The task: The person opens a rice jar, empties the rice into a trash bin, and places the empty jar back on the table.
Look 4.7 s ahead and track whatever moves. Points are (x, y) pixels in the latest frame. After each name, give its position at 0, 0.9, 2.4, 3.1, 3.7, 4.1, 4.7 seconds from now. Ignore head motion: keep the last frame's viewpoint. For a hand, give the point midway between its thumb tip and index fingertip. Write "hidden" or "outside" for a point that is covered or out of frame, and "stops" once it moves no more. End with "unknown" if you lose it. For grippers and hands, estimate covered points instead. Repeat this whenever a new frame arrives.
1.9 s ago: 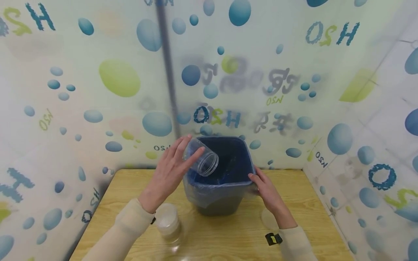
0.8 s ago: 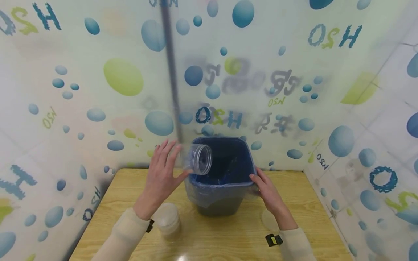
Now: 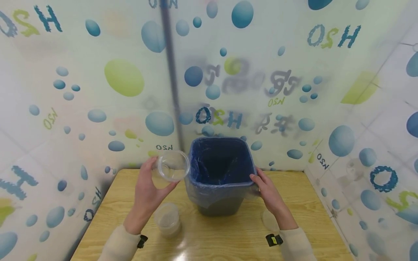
clear plastic rice jar: (171, 167) (148, 184) (138, 197) (141, 199) stops
left hand: (162, 169) (146, 185) (135, 200) (138, 204) (133, 204) (130, 202) (137, 198)

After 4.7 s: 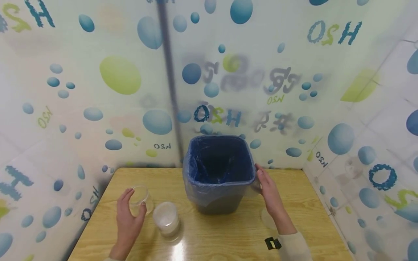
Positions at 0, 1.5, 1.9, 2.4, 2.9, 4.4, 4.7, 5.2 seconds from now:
clear plastic rice jar: (167, 220) (168, 220) (167, 220) (171, 221) (177, 216) (211, 218) stops
translucent jar lid: (165, 214) (165, 214) (165, 214) (169, 215) (179, 211) (219, 214) stops
left hand: (135, 197) (160, 220) (163, 220) (168, 220) (176, 217) (210, 218) stops
right hand: (254, 168) (266, 187) (265, 192) (268, 191) (262, 196) (218, 220) (213, 220) (211, 212)

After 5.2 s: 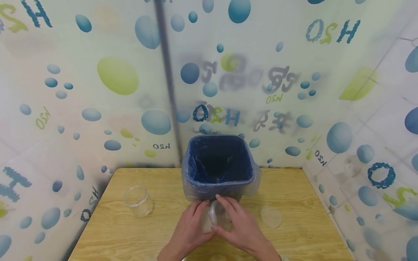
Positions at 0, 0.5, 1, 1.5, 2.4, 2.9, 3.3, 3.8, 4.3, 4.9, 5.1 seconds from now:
right hand: (210, 211) (208, 213) (206, 216) (208, 220) (210, 218) (211, 205) (212, 206) (210, 211) (211, 216) (216, 208) (213, 209)

